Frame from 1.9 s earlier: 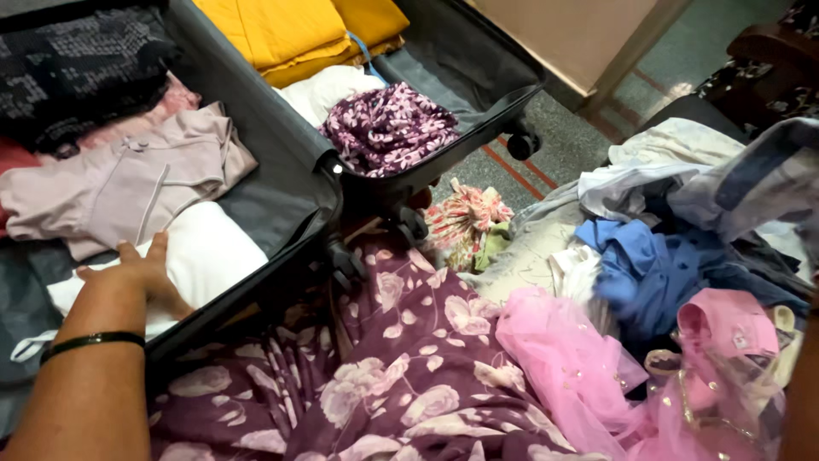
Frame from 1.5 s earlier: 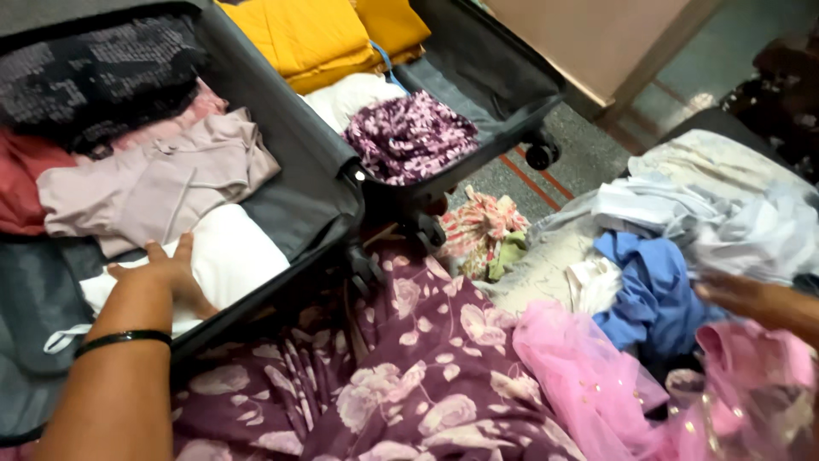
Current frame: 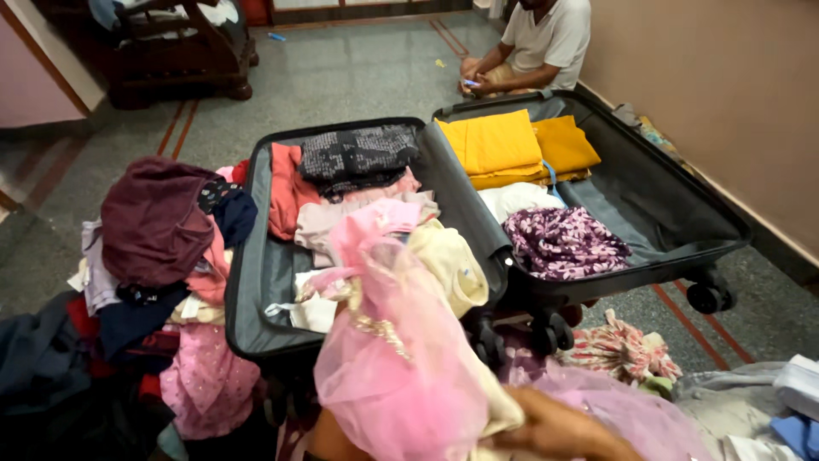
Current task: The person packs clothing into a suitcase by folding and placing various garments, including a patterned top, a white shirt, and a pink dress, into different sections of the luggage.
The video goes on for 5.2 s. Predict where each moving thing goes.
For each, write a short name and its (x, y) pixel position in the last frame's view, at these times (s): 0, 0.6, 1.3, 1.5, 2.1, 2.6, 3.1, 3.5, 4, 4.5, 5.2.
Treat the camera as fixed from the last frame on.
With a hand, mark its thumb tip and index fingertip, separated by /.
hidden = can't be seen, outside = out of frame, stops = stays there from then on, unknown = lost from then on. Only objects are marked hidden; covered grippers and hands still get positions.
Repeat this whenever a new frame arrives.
pink tulle dress: (403, 359) (424, 319) (446, 318) (447, 321) (493, 396) stops
cream dotted baby garment: (448, 269) (507, 240) (584, 380) (542, 429) (624, 313) outside (447, 262) stops
small beige floral-print garment: hidden hidden hidden (446, 278) (446, 278) (446, 278) (427, 296) (417, 267) (386, 246) (383, 233) (390, 226)
left hand: (390, 272)/(418, 247) (304, 288)/(332, 269) (431, 336)/(403, 286) (467, 373)/(469, 350) outside outside/(449, 434) (455, 432)/(462, 400) (398, 263)/(391, 240) (354, 230)/(353, 215) (360, 237)/(355, 211) (368, 239)/(344, 204)
right hand: (497, 427)/(483, 379) (541, 232)/(540, 208) (627, 304)/(612, 271) (661, 320)/(643, 283) (694, 279)/(691, 225) outside/(549, 448) (460, 290)/(468, 285) (437, 203)/(428, 205) (414, 220)/(395, 205) (409, 237)/(396, 209) (404, 207)/(410, 198)

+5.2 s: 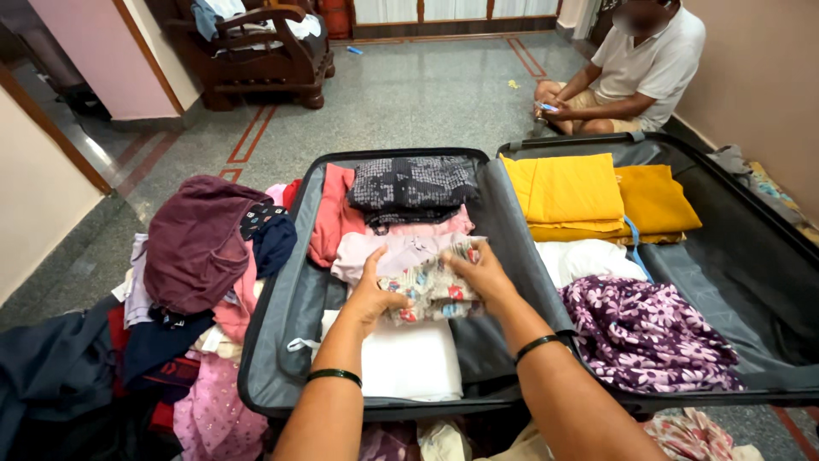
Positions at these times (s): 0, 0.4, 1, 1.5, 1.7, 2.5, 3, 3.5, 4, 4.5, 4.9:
cream dotted baby garment: (486, 444) (486, 444) (486, 444) (486, 444) (486, 444) (486, 444) outside outside (504, 304) (425, 377) (437, 309)
small beige floral-print garment: (429, 282) (425, 266) (423, 253) (422, 252) (422, 248) (419, 265) stops
left hand: (402, 295)/(381, 251) (387, 275)/(389, 267) (397, 271)/(392, 237) (435, 273)/(431, 240) (435, 278)/(430, 239) (429, 335)/(429, 298) (469, 440)/(465, 432) (444, 447)/(449, 384) (318, 194)/(308, 186) (347, 137)/(334, 126) (289, 137)/(287, 108)
right hand: (447, 264)/(455, 252) (452, 265)/(464, 238) (443, 263)/(449, 231) (438, 263)/(442, 234) (432, 267)/(446, 234) (488, 328)/(490, 309) outside (634, 424)/(619, 389) (699, 114)/(690, 109) (511, 375)/(503, 365) (542, 257)/(524, 234)

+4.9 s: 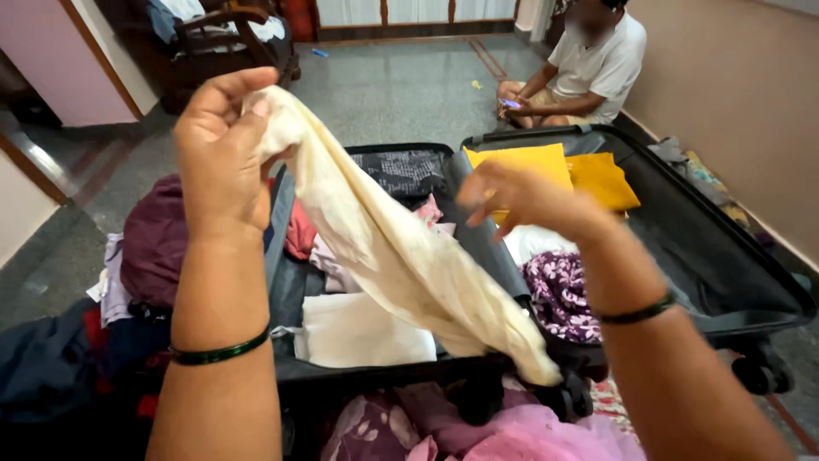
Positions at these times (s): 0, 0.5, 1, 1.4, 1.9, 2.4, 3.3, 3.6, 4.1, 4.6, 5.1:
cream dotted baby garment: (397, 250) (392, 264) (417, 260) (408, 289) (406, 325) (413, 314) (423, 258) (429, 260) (432, 241) (436, 234) (406, 298)
left hand: (266, 108)/(264, 84) (437, 307)/(417, 266) (396, 283)/(388, 274) (442, 339)/(415, 319) (394, 300)/(380, 302) (518, 379)/(505, 365) (356, 262)/(359, 249) (426, 287)/(398, 276) (376, 305)/(360, 273) (335, 292)/(326, 274) (399, 303)/(413, 276)
right hand: (485, 213)/(471, 197) (468, 249)/(453, 230) (507, 262)/(475, 229) (495, 261)/(493, 252) (448, 327)/(438, 321) (409, 326)/(400, 316) (476, 221)/(455, 211) (425, 253)/(422, 237) (491, 236)/(470, 209) (495, 216)/(485, 198) (420, 334)/(406, 301)

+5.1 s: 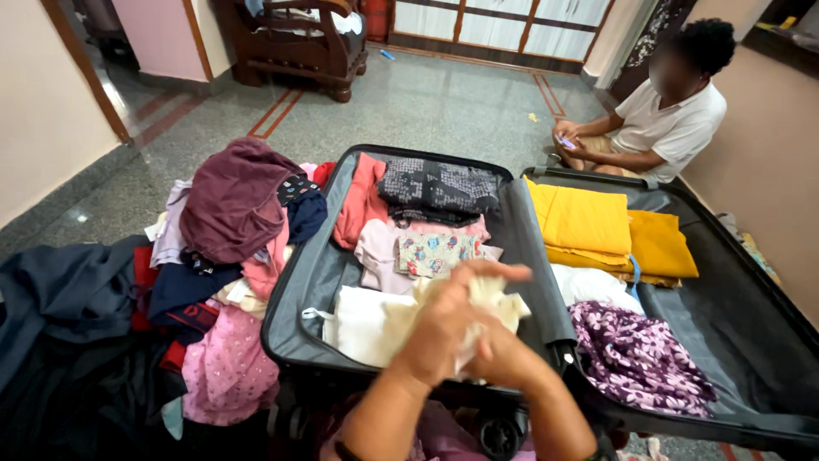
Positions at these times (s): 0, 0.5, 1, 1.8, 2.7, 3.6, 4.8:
cream dotted baby garment: (467, 314) (435, 311) (490, 309) (509, 313) (546, 329) (550, 327) (509, 241)
left hand: (485, 319)/(505, 296) (387, 275)/(386, 246) (473, 272)/(470, 215) (524, 326)/(532, 312) (461, 288)/(469, 294) (487, 290)/(477, 283) (480, 162)/(497, 128)
right hand: (468, 353)/(460, 317) (598, 270)/(584, 270) (545, 274)/(526, 259) (497, 309)/(489, 274) (656, 278)/(627, 262) (650, 276)/(622, 281) (672, 172)/(666, 180)

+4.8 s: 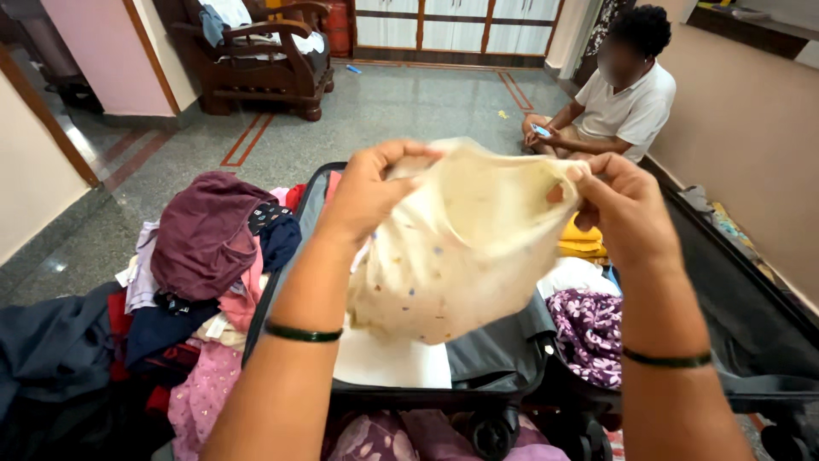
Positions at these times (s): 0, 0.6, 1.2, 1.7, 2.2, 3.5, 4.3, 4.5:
cream dotted baby garment: (454, 243) (451, 231) (451, 198) (454, 200) (496, 124) (416, 272) (407, 265) (399, 265)
left hand: (413, 171)/(424, 136) (390, 103)/(389, 52) (379, 57)/(378, 16) (366, 75)/(367, 25) (409, 7)/outside (372, 367)/(380, 351) (341, 343)/(345, 347) (322, 351)/(322, 354)
right hand: (596, 159)/(592, 166) (611, 141)/(606, 104) (603, 78)/(604, 41) (620, 55)/(620, 50) (675, 7)/(678, 10) (540, 260)/(531, 249) (479, 210)/(481, 206) (464, 226)/(461, 216)

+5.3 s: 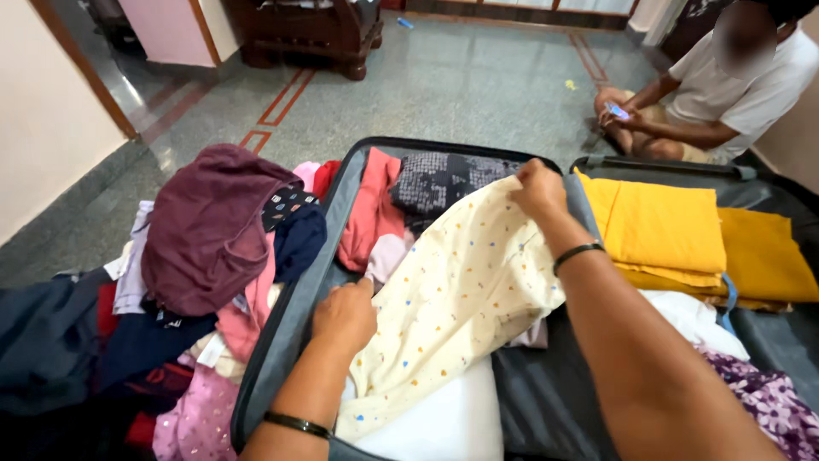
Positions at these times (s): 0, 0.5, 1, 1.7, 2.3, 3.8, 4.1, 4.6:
cream dotted baby garment: (454, 295) (452, 298) (450, 294) (464, 315) (469, 328) (456, 334) (459, 329) (495, 311)
left hand: (370, 308)/(363, 298) (356, 319)/(356, 307) (353, 323)/(351, 306) (350, 360)/(361, 340) (391, 380)/(365, 350) (365, 413)/(371, 387) (369, 403)/(380, 373) (402, 350)/(420, 317)
right hand: (507, 197)/(522, 180) (522, 190)/(525, 207) (509, 184)/(501, 159) (573, 234)/(567, 225) (541, 234)/(542, 233) (507, 326)/(492, 289) (496, 394)/(475, 305) (460, 359)/(451, 312)

